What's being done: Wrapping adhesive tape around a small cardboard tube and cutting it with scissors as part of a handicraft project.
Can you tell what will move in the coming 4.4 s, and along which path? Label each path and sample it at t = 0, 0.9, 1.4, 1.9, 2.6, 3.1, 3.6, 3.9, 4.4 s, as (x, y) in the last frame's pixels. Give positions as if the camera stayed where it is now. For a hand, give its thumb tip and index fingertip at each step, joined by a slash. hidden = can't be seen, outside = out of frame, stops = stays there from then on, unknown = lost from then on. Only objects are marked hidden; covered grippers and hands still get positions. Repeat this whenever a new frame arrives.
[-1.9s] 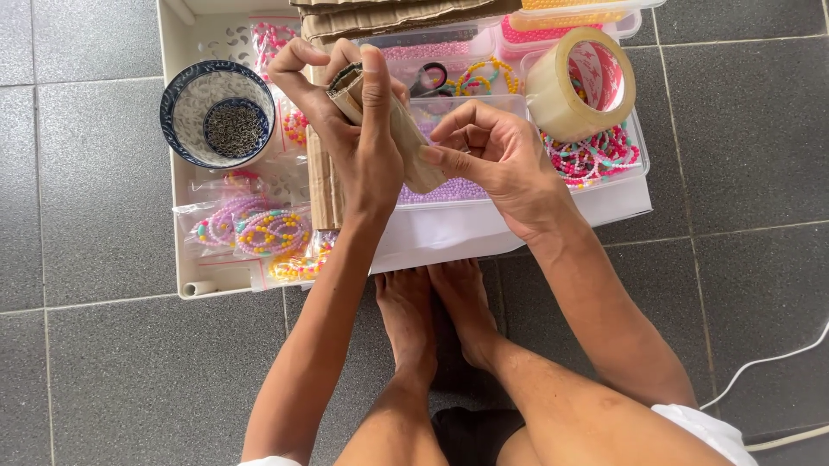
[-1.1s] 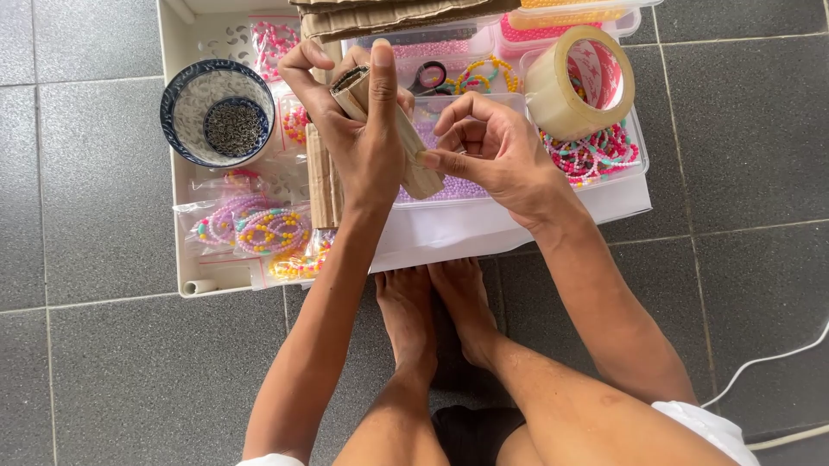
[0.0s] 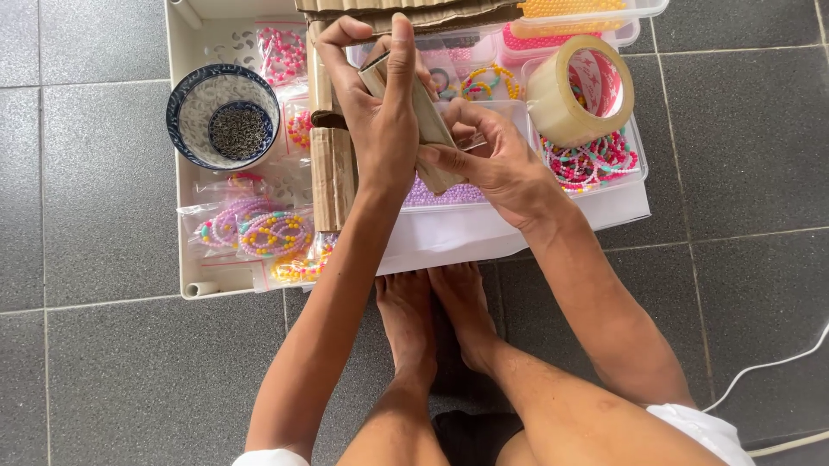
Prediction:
small rolled cardboard tube: (413, 122) (415, 104) (417, 106) (406, 106) (401, 113) (396, 113) (394, 116) (396, 116) (404, 109)
strip of clear adhesive tape: (466, 140) (470, 124) (475, 124) (462, 124) (456, 129) (421, 120) (415, 126) (418, 125) (428, 119)
left hand: (403, 38)/(369, 36) (418, 83)/(432, 71) (407, 81)/(439, 76) (387, 74)/(432, 82) (382, 77)/(410, 86) (367, 74)/(412, 107) (370, 76)/(405, 95) (389, 86)/(414, 93) (413, 91)/(407, 62)
right hand: (430, 162)/(432, 138) (435, 132)/(433, 134) (433, 149)/(443, 128) (429, 164)/(448, 131) (424, 168)/(444, 137) (423, 150)/(418, 119) (418, 158)/(418, 123) (420, 162)/(420, 129) (428, 153)/(427, 119)

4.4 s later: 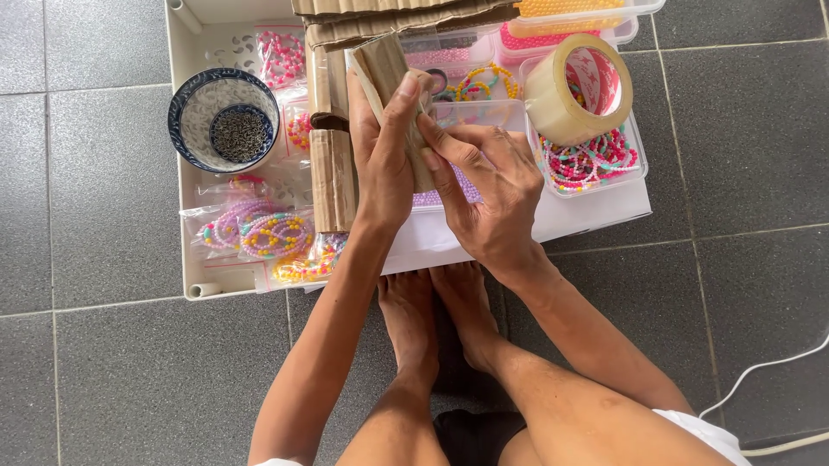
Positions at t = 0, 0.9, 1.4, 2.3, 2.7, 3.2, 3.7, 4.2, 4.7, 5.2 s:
small rolled cardboard tube: (400, 113) (407, 107) (429, 106) (449, 113) (448, 114) (445, 117) (450, 118) (435, 106) (430, 106) (416, 114)
strip of clear adhesive tape: (424, 122) (435, 128) (438, 137) (471, 118) (492, 99) (488, 78) (488, 74) hidden hidden hidden
left hand: (408, 94)/(403, 66) (428, 83)/(395, 44) (432, 112)/(428, 59) (458, 163)/(432, 64) (448, 169)/(442, 64) (443, 174)/(446, 69) (437, 180)/(443, 58) (430, 104)/(423, 49) (411, 102)/(426, 60) (413, 102)/(440, 60)
right hand: (425, 155)/(422, 122) (433, 149)/(435, 136) (433, 155)/(443, 137) (462, 134)/(473, 125) (470, 111)/(501, 89) (481, 92)/(511, 73) (498, 85)/(480, 89) (439, 146)/(458, 82) (443, 159)/(453, 155) (443, 166)/(454, 157)

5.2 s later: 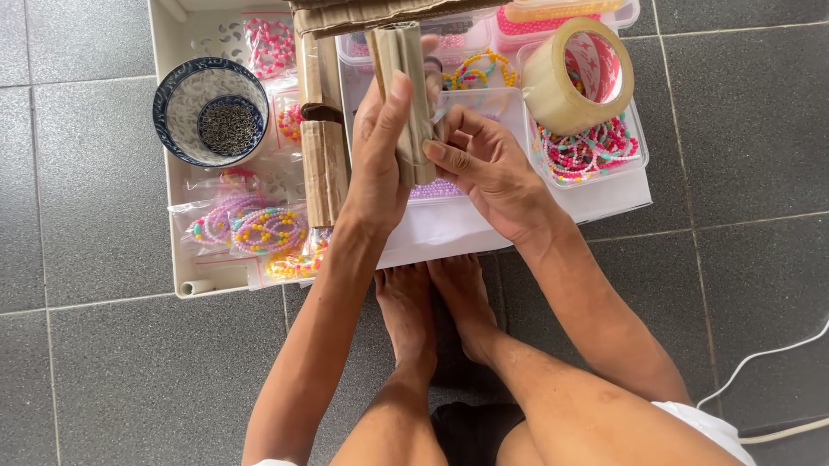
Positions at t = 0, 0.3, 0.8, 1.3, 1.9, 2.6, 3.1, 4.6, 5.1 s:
small rolled cardboard tube: (407, 104) (393, 105) (385, 120) (400, 102) (443, 117) (447, 113) (450, 94) (449, 104) (447, 108)
left hand: (403, 91)/(432, 45) (360, 71)/(411, 88) (403, 117)/(406, 105) (393, 66)/(396, 34) (463, 140)/(417, 92) (442, 121)/(436, 87) (418, 100)/(422, 82) (441, 122)/(439, 91) (422, 115)/(440, 86)
right hand: (436, 158)/(448, 149) (421, 168)/(436, 151) (416, 181)/(434, 120) (429, 156)/(430, 116) (472, 114)/(466, 97) (474, 102)/(468, 88) (447, 111)/(472, 53) (448, 103)/(476, 42) (503, 68)/(475, 43)

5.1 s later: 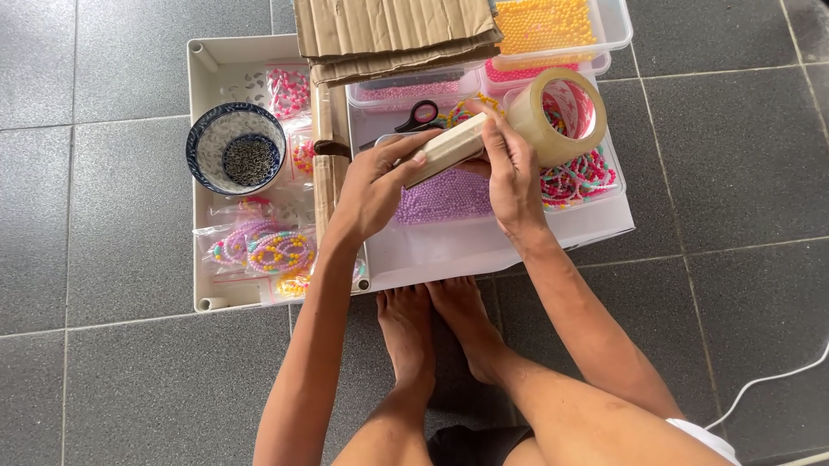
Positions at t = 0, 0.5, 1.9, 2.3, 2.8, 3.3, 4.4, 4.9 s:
small rolled cardboard tube: (446, 150) (450, 148) (435, 142) (431, 147) (434, 150) (445, 168) (439, 166) (439, 160)
strip of clear adhesive tape: hidden hidden (468, 126) (465, 132) (460, 135) (461, 139) (451, 154) (471, 189)
left hand: (424, 156)/(440, 132) (414, 138)/(435, 154) (430, 153)/(434, 133) (409, 162)/(427, 121) (438, 169)/(425, 127) (453, 176)/(426, 115) (430, 105)/(432, 146) (421, 106)/(426, 151)
right hand: (491, 117)/(468, 98) (461, 133)/(471, 95) (475, 133)/(487, 103) (471, 133)/(466, 124) (459, 140)/(463, 126) (467, 138)/(463, 144) (462, 156)/(461, 167) (483, 187)/(485, 193)

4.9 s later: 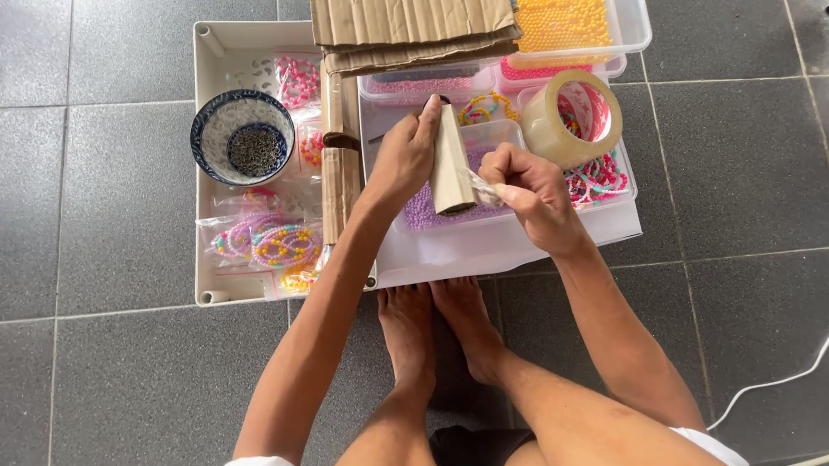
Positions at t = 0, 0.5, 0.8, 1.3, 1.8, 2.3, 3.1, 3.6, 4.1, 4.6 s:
small rolled cardboard tube: (449, 158) (453, 156) (455, 147) (448, 111) (443, 113) (445, 123) (449, 121) stops
strip of clear adhesive tape: (484, 189) (513, 171) (488, 128) (491, 102) (493, 125) (490, 139) stops
left hand: (434, 102)/(436, 148) (433, 101)/(440, 147) (429, 91)/(430, 118) (468, 118)/(447, 100) (459, 119)/(448, 104) (460, 132)/(447, 110) (473, 129)/(450, 125) (468, 139)/(459, 125) stops
right hand: (497, 187)/(498, 193) (558, 150)/(544, 152) (504, 113)/(500, 118) (480, 145)/(500, 85) (477, 136)/(484, 133) (495, 123)/(492, 159) (477, 133)/(503, 147) (473, 141)/(488, 140) stops

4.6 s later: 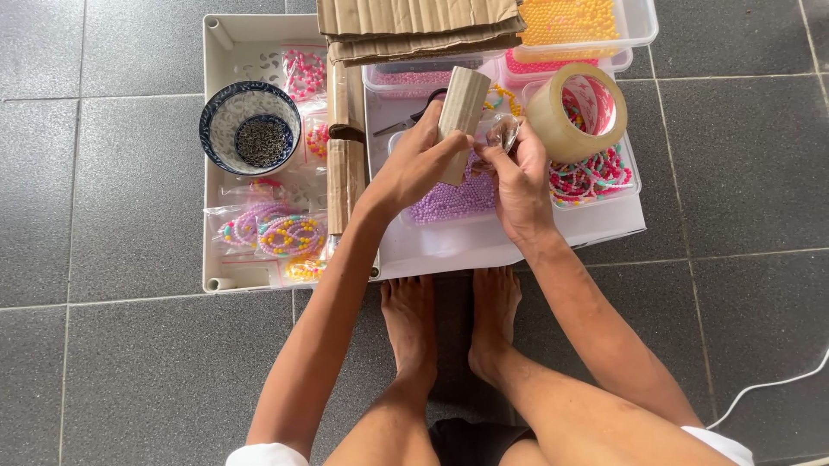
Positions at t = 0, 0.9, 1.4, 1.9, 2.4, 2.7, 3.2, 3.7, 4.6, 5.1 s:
small rolled cardboard tube: (460, 124) (447, 115) (430, 102) (435, 111) (434, 116) stops
strip of clear adhesive tape: (500, 133) (483, 120) (458, 119) hidden hidden hidden hidden hidden (472, 102) (475, 129)
left hand: (475, 134)/(465, 119) (461, 146)/(441, 123) (453, 122)/(431, 110) (452, 129)/(426, 114) (452, 131)/(426, 117) (452, 137)/(428, 126) (452, 137)/(427, 126) (452, 139)/(429, 127) (454, 136)/(431, 123) (451, 133)/(431, 116)
right hand: (477, 142)/(490, 138) (484, 142)/(477, 121) (461, 120)/(456, 107) (465, 126)/(471, 111) (461, 124)/(472, 109) (459, 134)/(474, 127) (456, 135)/(477, 123) (466, 142)/(479, 126) (463, 139)/(477, 105) (469, 133)/(486, 146)

